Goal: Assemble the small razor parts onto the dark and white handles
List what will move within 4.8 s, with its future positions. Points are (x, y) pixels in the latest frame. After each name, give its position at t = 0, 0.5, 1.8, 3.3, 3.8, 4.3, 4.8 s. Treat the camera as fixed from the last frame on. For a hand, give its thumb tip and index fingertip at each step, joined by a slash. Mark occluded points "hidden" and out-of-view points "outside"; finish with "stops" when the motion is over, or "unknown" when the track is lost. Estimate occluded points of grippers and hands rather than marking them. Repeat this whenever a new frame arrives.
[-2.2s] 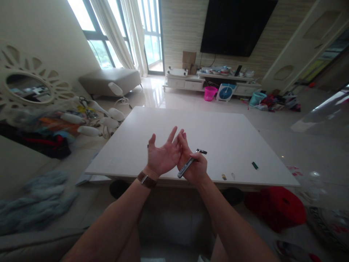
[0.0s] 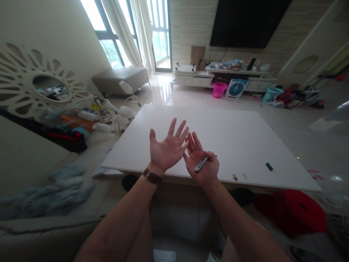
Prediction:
dark razor handle: (202, 163) (217, 162) (200, 159) (200, 169) (196, 174) (203, 163) (204, 155)
razor blade cartridge: (215, 155) hidden (216, 148) (220, 151) (216, 154) (216, 149) (205, 140)
left hand: (155, 126)/(176, 117) (154, 126)/(170, 116) (167, 133)/(166, 142) (149, 124)/(175, 112) (141, 125)/(170, 111) (178, 136)/(178, 149) (204, 161)/(202, 161)
right hand: (204, 151)/(193, 133) (218, 148)/(207, 128) (198, 150)/(192, 142) (205, 168)/(196, 128) (202, 166)/(192, 130) (198, 148)/(198, 147) (202, 150)/(203, 143)

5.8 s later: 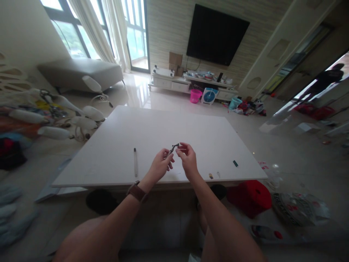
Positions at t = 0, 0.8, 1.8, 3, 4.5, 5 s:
dark razor handle: (170, 153) (169, 154) (131, 152) (113, 169) stops
razor blade cartridge: (178, 145) (176, 149) (176, 147) (177, 153) (169, 158) (170, 165)
white toothbrush with dark bristles: (136, 162) (136, 162) (136, 162) (140, 158) (164, 148) (186, 142)
left hand: (175, 154)/(172, 156) (173, 153)/(173, 150) (133, 154)/(133, 150) (141, 165)/(138, 167) (170, 156)/(169, 158) (174, 162)/(171, 164)
right hand: (176, 149)/(179, 144) (177, 150)/(177, 148) (175, 150)/(175, 149) (174, 154)/(173, 153) (169, 151)/(164, 149) (186, 140)/(184, 142)

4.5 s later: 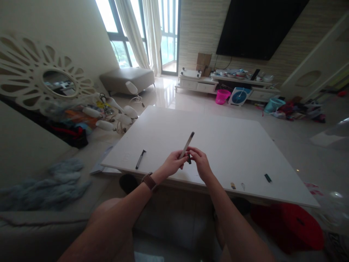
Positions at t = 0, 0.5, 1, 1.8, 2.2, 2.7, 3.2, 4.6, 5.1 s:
razor blade cartridge: (189, 158) (190, 165) (180, 150) (182, 151) (179, 149) (179, 150) (182, 152) (178, 148) (181, 152)
white toothbrush with dark bristles: (186, 147) (209, 144) (197, 147) (192, 154) stops
left hand: (191, 156)/(190, 158) (194, 162)/(191, 164) (182, 150)/(180, 149) (184, 151)/(183, 150) (181, 149)/(179, 148) (182, 149)/(180, 148) (183, 152)/(183, 152) (180, 148)/(179, 147) (183, 151)/(182, 151)
right hand: (190, 151)/(186, 148) (208, 142)/(206, 143) (195, 149)/(193, 149) (192, 154)/(192, 159) stops

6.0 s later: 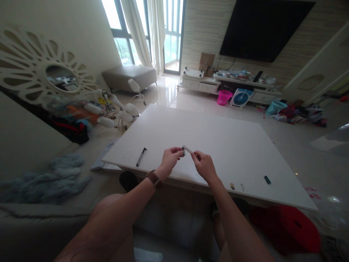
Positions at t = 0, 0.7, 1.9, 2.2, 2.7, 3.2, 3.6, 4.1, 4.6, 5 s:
razor blade cartridge: (183, 151) (178, 146) (180, 147) (183, 151) (180, 147) (184, 149) stops
white toothbrush with dark bristles: (193, 154) (191, 153) (190, 154) (192, 154) (191, 153) (197, 150) (193, 152) (195, 155) (195, 155) (199, 151)
left hand: (185, 151)/(184, 151) (180, 146)/(179, 145) (182, 148)/(181, 146) (184, 150)/(183, 150) (182, 148)/(181, 147) (185, 149)/(184, 148) (185, 149)/(183, 148) (185, 150)/(184, 149) stops
right hand: (192, 154)/(192, 159) (191, 154)/(191, 159) (190, 155)/(190, 160) (192, 154)/(191, 160) (190, 154)/(190, 160) (197, 150)/(195, 155) (193, 152)/(193, 158) (195, 154)/(195, 159) (195, 154)/(195, 160) (200, 152)/(199, 156)

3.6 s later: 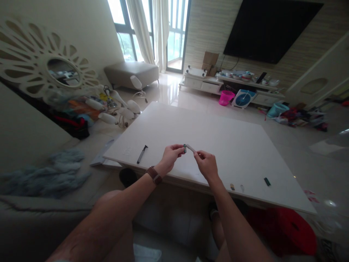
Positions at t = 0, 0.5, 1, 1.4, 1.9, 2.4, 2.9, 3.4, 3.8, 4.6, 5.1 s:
white toothbrush with dark bristles: (195, 151) (196, 154) (196, 154) (201, 151) (200, 153) (200, 154) (199, 157) (201, 154) (203, 155) (200, 157) (199, 157)
right hand: (195, 152)/(194, 158) (197, 154)/(196, 159) (197, 153)/(197, 159) (202, 151)/(200, 156) (200, 154)/(200, 158) (201, 154)/(200, 157) (200, 156)/(199, 160) (200, 155)/(200, 159) (203, 153)/(200, 160) (199, 156)/(198, 161) (197, 156)/(196, 161)

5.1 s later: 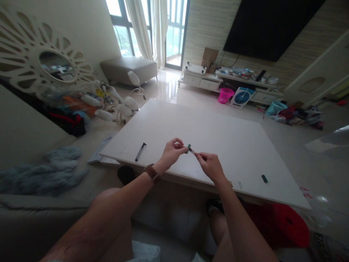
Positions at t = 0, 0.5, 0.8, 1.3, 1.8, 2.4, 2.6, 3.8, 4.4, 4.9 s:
white toothbrush with dark bristles: (198, 155) (205, 149) (199, 154) (213, 146) (198, 150) stops
right hand: (196, 154)/(195, 159) (205, 147)/(202, 152) (199, 152)/(197, 158) (212, 144)/(206, 147) (199, 152)/(196, 148) stops

